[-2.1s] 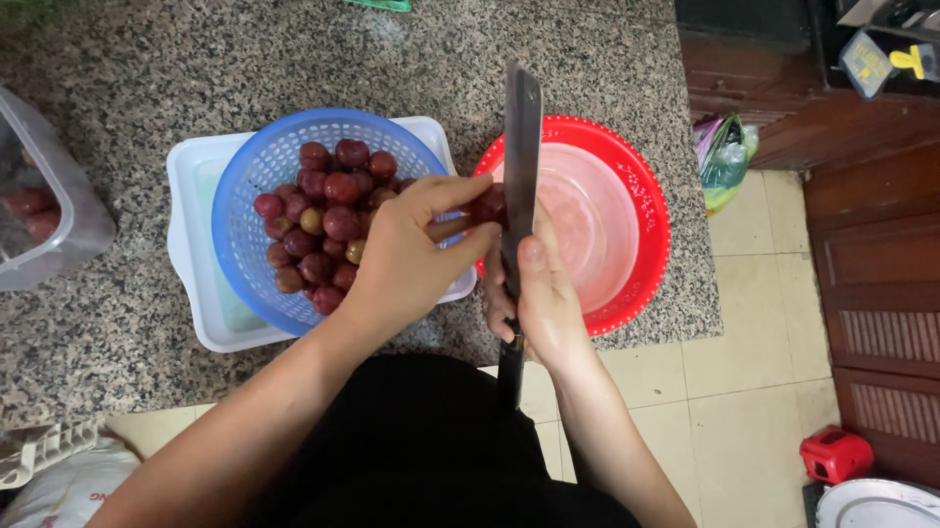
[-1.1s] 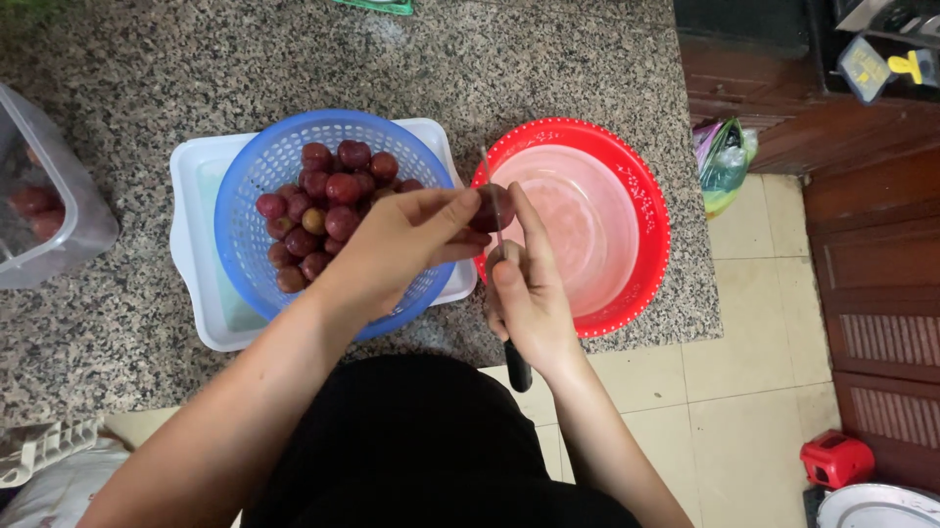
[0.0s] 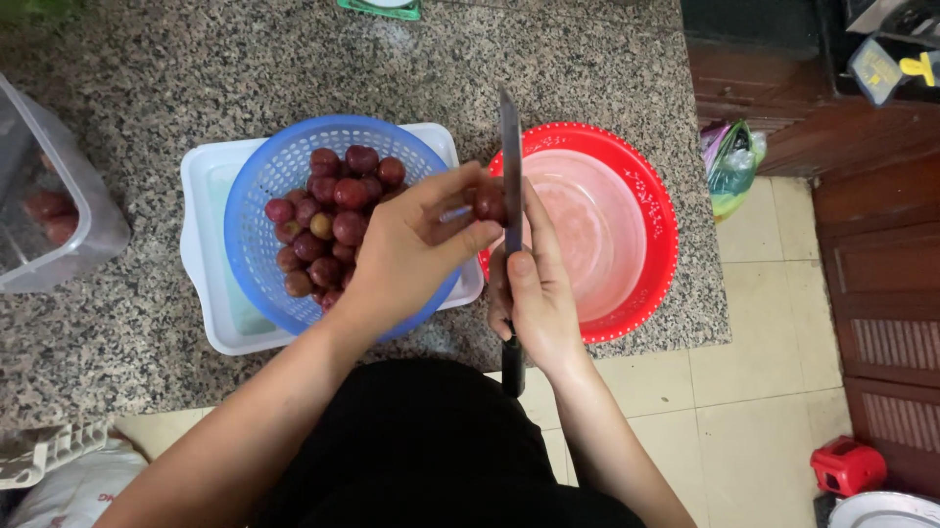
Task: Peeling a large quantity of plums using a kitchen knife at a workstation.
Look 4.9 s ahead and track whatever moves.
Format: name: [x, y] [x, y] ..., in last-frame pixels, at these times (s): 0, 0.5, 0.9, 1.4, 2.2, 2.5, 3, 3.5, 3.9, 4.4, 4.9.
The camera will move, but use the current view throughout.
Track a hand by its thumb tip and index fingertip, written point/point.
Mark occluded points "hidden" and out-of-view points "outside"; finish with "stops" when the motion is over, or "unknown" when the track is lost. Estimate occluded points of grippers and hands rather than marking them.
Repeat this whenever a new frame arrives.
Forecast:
dark red plum: [493, 204] [492, 205] [459, 186] [480, 194] [485, 198] [490, 202] [494, 211] [487, 199] [488, 194] [474, 176] [485, 196]
left hand: [486, 227]/[480, 172] [483, 223]/[492, 189] [465, 209]/[470, 169] [461, 195]/[476, 172] [478, 207]/[484, 181] [481, 216]/[485, 184] [491, 233]/[499, 192] [482, 213]/[485, 176] [487, 216]/[491, 161] [473, 206]/[469, 156] [475, 207]/[479, 159]
right hand: [516, 253]/[526, 186] [507, 256]/[524, 191] [545, 251]/[522, 213] [530, 245]/[512, 192] [528, 242]/[516, 189] [534, 233]/[514, 191] [546, 226]/[512, 197] [530, 248]/[516, 186] [527, 252]/[515, 189] [530, 251]/[514, 191] [539, 251]/[522, 195]

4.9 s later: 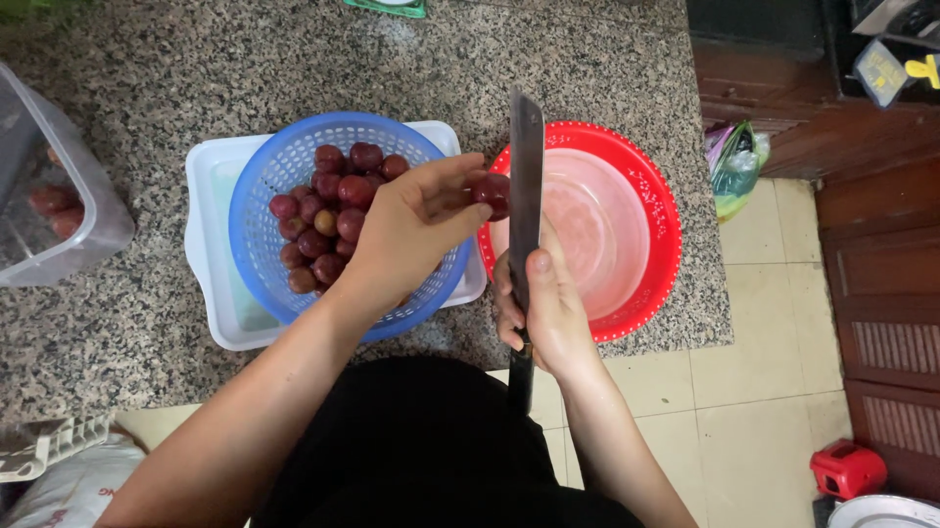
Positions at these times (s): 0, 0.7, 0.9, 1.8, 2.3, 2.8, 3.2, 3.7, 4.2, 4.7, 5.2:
large black-handled kitchen knife: [523, 249] [533, 249] [530, 249] [530, 246] [534, 241] [529, 243] [522, 241] [590, 254] [675, 286] [690, 308] [631, 252]
dark red plum: [492, 197] [498, 197] [498, 198] [499, 208] [504, 209] [501, 211] [501, 212] [491, 193] [561, 204] [578, 189] [586, 192]
left hand: [481, 207]/[486, 160] [492, 217]/[489, 169] [494, 216]/[492, 173] [502, 234]/[502, 181] [502, 245]/[494, 180] [500, 232]/[502, 189] [495, 221]/[506, 199] [466, 186]/[496, 190] [569, 216]/[572, 204] [579, 205]/[582, 179] [431, 202]/[433, 179]
right hand: [545, 252]/[528, 196] [565, 250]/[510, 294] [555, 253]/[506, 270] [558, 237]/[511, 245] [561, 235]/[504, 251] [549, 255]/[514, 213] [548, 250]/[516, 204] [628, 241]/[573, 210] [725, 262]/[662, 241] [738, 282]/[683, 261] [667, 219]/[619, 206]

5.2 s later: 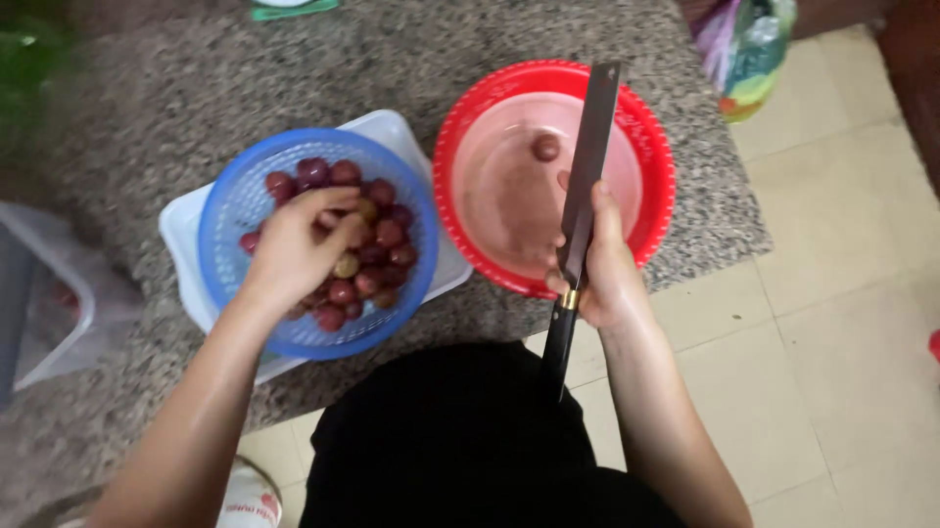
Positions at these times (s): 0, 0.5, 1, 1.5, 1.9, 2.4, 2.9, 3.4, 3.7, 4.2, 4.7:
large black-handled kitchen knife: [579, 227] [478, 247] [485, 255] [438, 262] [448, 257] [442, 254] [436, 252] [445, 260] [451, 253] [455, 240] [449, 252]
dark red plum: [308, 257] [301, 265] [353, 227] [422, 186] [434, 184] [444, 189] [436, 187] [448, 193] [443, 193] [457, 181] [447, 183]
left hand: [357, 222]/[358, 196] [299, 260]/[290, 245] [331, 246]/[325, 217] [400, 213]/[407, 185] [414, 217]/[410, 186] [425, 227]/[415, 190] [417, 220]/[415, 193] [424, 225]/[429, 192] [426, 238]/[410, 173] [405, 204]/[423, 184] [417, 227]/[421, 182]
right hand: [606, 185]/[561, 177] [482, 214]/[457, 209] [485, 228]/[464, 206] [437, 260]/[444, 192] [445, 256]/[453, 190] [447, 246]/[442, 184] [441, 247]/[436, 181] [451, 253]/[445, 186] [461, 244]/[442, 191] [462, 240]/[461, 171] [443, 256]/[460, 177]

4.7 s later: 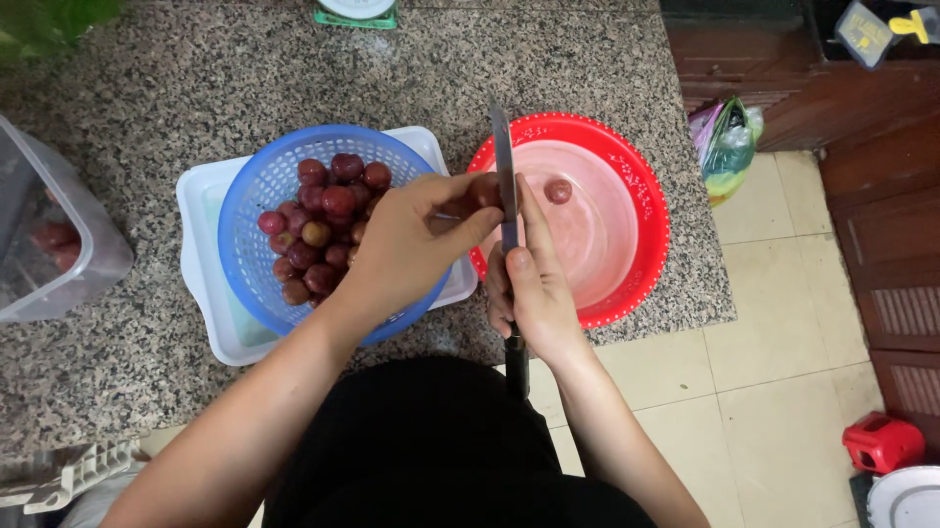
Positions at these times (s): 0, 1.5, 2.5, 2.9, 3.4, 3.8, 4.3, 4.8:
dark red plum: [492, 192] [488, 198] [460, 181] [473, 188] [465, 184] [467, 187] [475, 191] [484, 196]
left hand: [491, 218]/[494, 181] [481, 226]/[485, 176] [438, 182]/[467, 172] [463, 198]/[479, 179] [460, 194]/[472, 175] [462, 194]/[472, 175] [475, 208]/[479, 181] [486, 221]/[480, 176]
right hand: [513, 247]/[523, 183] [501, 265]/[512, 184] [539, 235]/[500, 260] [524, 228]/[494, 189] [512, 234]/[500, 182] [505, 241]/[505, 186] [510, 234]/[511, 180] [520, 229]/[511, 178]

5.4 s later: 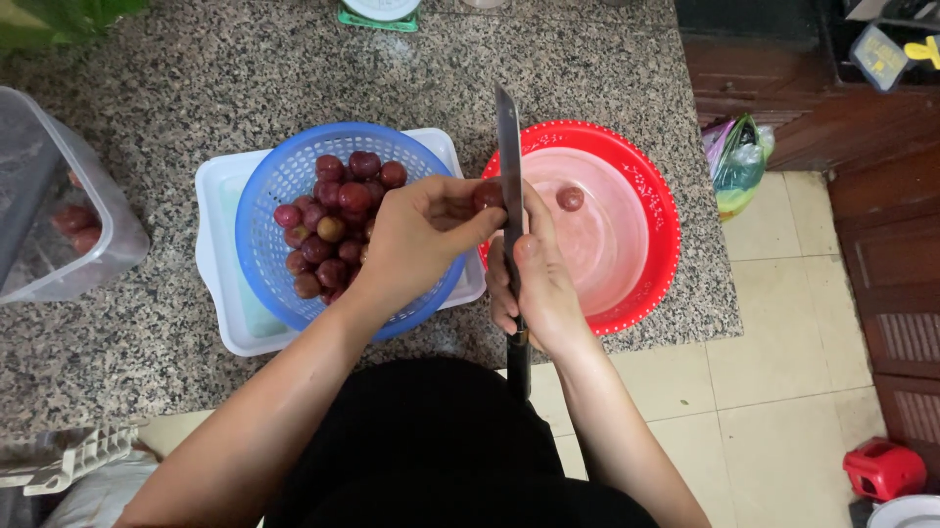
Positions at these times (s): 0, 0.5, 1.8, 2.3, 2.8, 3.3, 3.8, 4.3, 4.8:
large black-handled kitchen knife: [514, 241] [514, 239] [509, 234] [493, 234] [495, 232] [497, 236] [499, 240] [497, 243] [520, 238]
dark red plum: [492, 199] [490, 200] [487, 198] [483, 190] [483, 196] [474, 195] [474, 201] [474, 201] [453, 172]
left hand: [492, 217]/[490, 195] [490, 231]/[486, 179] [485, 231]/[483, 169] [473, 218]/[470, 171] [474, 228]/[471, 169] [466, 228]/[469, 162] [466, 231]/[474, 171] [465, 232]/[475, 174] [449, 195]/[439, 143]
right hand: [530, 237]/[513, 181] [535, 229]/[506, 178] [524, 236]/[509, 170] [495, 247]/[507, 168] [501, 248]/[508, 168] [513, 258]/[508, 169] [520, 241]/[495, 172] [517, 227]/[495, 174] [547, 228]/[506, 267]

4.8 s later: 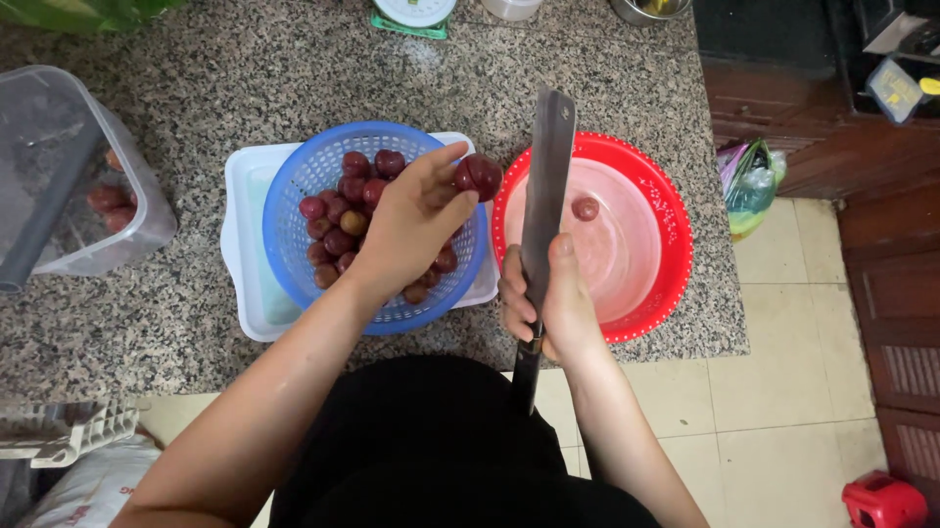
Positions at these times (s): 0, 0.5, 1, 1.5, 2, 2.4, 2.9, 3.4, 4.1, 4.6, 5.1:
large black-handled kitchen knife: [540, 246] [530, 255] [545, 256] [525, 257] [520, 256] [523, 247] [520, 247] [517, 246] [497, 246] stops
dark red plum: [477, 177] [488, 187] [485, 192] [490, 189] [488, 191] [496, 200] [498, 205] [500, 208] [492, 201] [494, 201] [493, 211]
left hand: [472, 199]/[466, 148] [472, 194]/[481, 162] [463, 203]/[481, 164] [479, 199]/[481, 169] [487, 211]/[482, 172] [497, 221]/[492, 184] [497, 225]/[494, 191] [500, 238]/[495, 179] [473, 207]/[487, 206] [485, 224]/[486, 197] [480, 218]/[480, 222]
right hand: [570, 237]/[523, 275] [564, 238]/[520, 295] [576, 238]/[530, 201] [547, 247]/[519, 193] [543, 246]/[519, 189] [546, 237]/[519, 190] [545, 233]/[515, 196] [534, 231]/[518, 192] [499, 254]/[518, 191] [496, 252]/[518, 190] [489, 257]/[510, 194]

